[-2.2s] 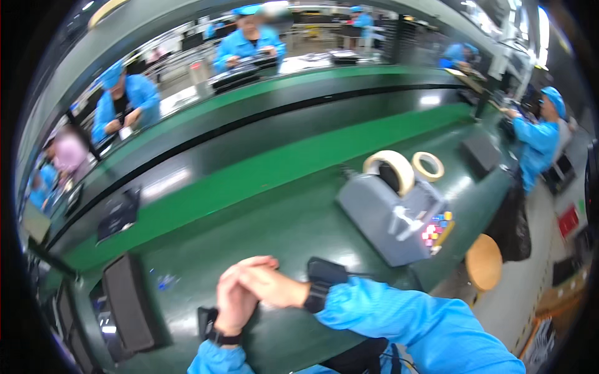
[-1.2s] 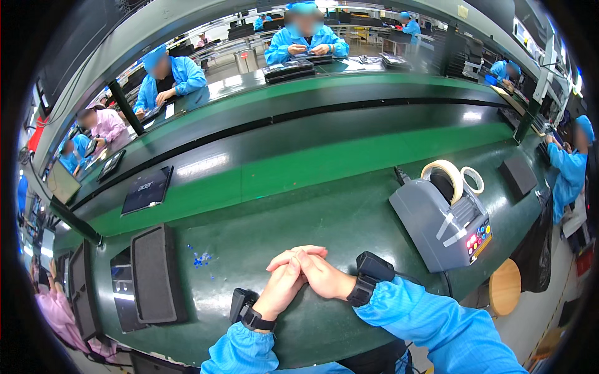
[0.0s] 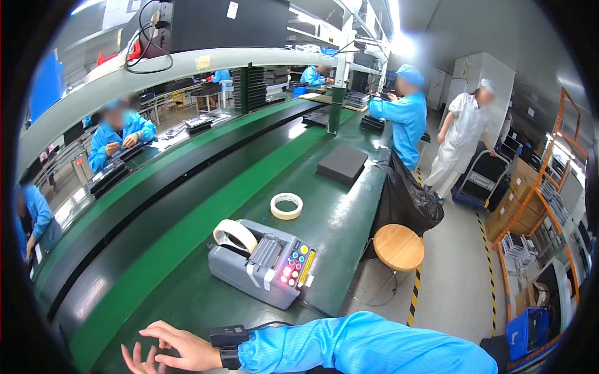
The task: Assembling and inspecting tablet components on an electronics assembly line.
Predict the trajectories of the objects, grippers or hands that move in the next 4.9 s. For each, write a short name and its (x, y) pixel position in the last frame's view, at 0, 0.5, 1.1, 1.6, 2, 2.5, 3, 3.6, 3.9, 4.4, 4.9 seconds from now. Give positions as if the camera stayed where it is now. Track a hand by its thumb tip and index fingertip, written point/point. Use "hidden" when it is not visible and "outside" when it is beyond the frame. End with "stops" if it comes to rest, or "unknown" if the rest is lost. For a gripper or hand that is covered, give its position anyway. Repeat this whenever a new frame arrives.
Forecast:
left hand: (146, 360)/(126, 345) (161, 359)/(160, 352) (162, 359)/(160, 349) (156, 357)/(158, 350) (165, 359)/(161, 352) (175, 361)/(161, 348) (179, 361)/(164, 349) (189, 369)/(175, 357) (185, 365)/(177, 357) (172, 362)/(167, 355) (162, 363)/(154, 353)
right hand: (163, 358)/(145, 336) (163, 361)/(162, 358) (166, 359)/(166, 354) (168, 361)/(166, 355) (163, 356)/(172, 351) (161, 350)/(177, 351) (162, 346)/(176, 351) (170, 362)/(179, 365) (167, 363)/(181, 363) (155, 356)/(164, 358) (150, 358)/(150, 352)

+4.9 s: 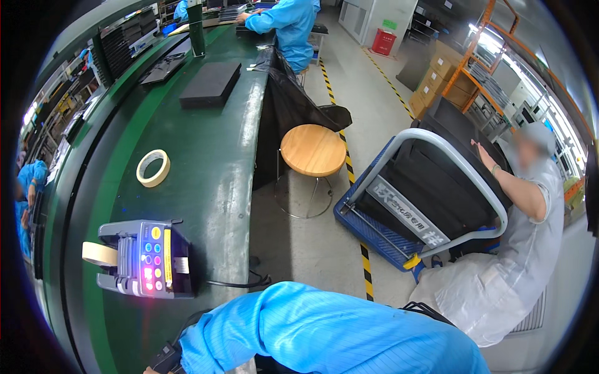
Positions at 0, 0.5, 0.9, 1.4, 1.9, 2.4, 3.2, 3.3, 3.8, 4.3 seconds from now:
right hand: outside outside/(141, 370) outside outside/(180, 373) (159, 370)/(177, 368) (153, 368)/(169, 365) (149, 364)/(166, 359) (150, 363)/(167, 358) (149, 363)/(164, 357) (156, 372)/(169, 365)

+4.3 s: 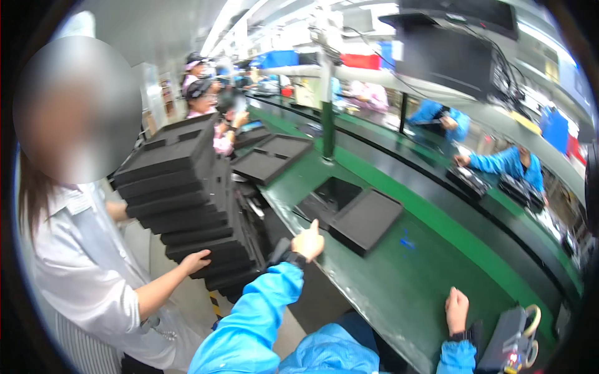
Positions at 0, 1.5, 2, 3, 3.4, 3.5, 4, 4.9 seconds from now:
left hand: (318, 238)/(316, 224) (368, 254)/(371, 248) (436, 266)/(438, 265) (426, 257)/(429, 259) (427, 265)/(428, 264) (425, 263)/(428, 262) (423, 264)/(427, 265) (425, 267)/(428, 269)
right hand: (454, 289)/(451, 304) (443, 297)/(445, 310) (443, 299)/(444, 312) (444, 300)/(444, 312) (411, 262)/(408, 245) (412, 273)/(409, 261) (452, 309)/(448, 308) (451, 311)/(448, 310)

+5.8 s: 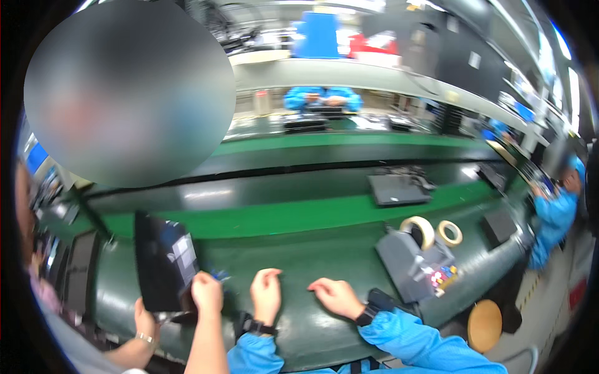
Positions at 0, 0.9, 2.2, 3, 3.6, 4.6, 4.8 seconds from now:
tablet display panel with silver back: (397, 191) (397, 191) (365, 203) (339, 296) (342, 331) (351, 303) (351, 301)
gray tablet chassis with circuit boards: (408, 178) (408, 178) (375, 182) (319, 250) (316, 286) stops
left hand: (272, 274)/(278, 274) (280, 273)/(285, 273) (339, 200)/(338, 200) (305, 316)/(304, 304) (309, 341)/(307, 332) (305, 317)/(308, 313) (306, 317)/(308, 314)
right hand: (317, 288)/(313, 287) (447, 198)/(452, 199) (403, 182)/(399, 189) (367, 234)/(376, 240) (364, 301)/(367, 281) (370, 312)/(364, 303) (370, 314)/(364, 305)

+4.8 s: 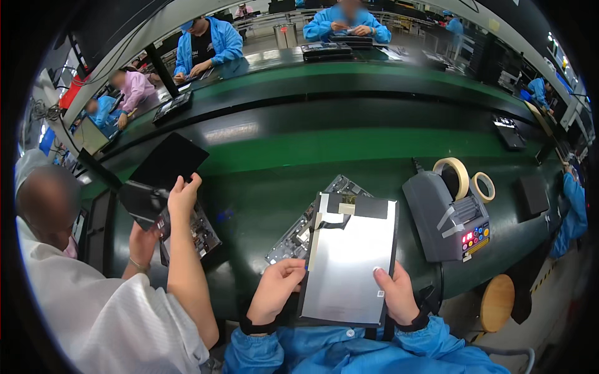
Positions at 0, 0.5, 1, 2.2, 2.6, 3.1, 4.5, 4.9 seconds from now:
tablet display panel with silver back: (350, 259) (351, 263) (352, 265) (352, 264) (353, 265) (350, 265) (359, 273) (364, 282)
left hand: (304, 269)/(308, 265) (306, 272)/(310, 268) (310, 276)/(315, 272) (306, 274)/(304, 271) (309, 275)/(305, 272) (301, 264)/(300, 265) (251, 222)/(256, 219) (337, 339)/(320, 306)
right hand: (378, 271)/(373, 259) (381, 274)/(375, 265) (383, 276)/(378, 265) (379, 275)/(374, 266) (378, 276)/(374, 266) (379, 276)/(375, 266) (386, 280)/(380, 267) (394, 273)/(401, 238)

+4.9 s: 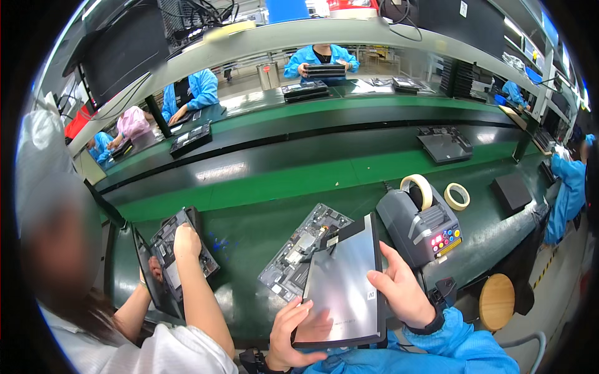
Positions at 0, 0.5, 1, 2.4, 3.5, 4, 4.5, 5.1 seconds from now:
tablet display panel with silver back: (343, 284) (318, 242) (329, 247) (328, 279) (314, 280) (318, 286) (315, 290) (322, 290)
small piece of masking tape: hidden hidden hidden hidden hidden (415, 269) (348, 248) (355, 247)
left hand: (326, 339)/(308, 310) (272, 263)/(254, 250) (261, 284)/(262, 278) (281, 266)/(287, 259) (289, 288)/(284, 274) (292, 294)/(285, 278) (294, 298)/(287, 283) (301, 295)/(296, 284)
right hand: (368, 275)/(374, 248) (362, 243)/(365, 220) (360, 235)/(360, 242) (366, 281)/(369, 272) (436, 270)/(432, 272) (420, 264)/(419, 269) (350, 248)/(352, 256) (360, 249)/(359, 249)

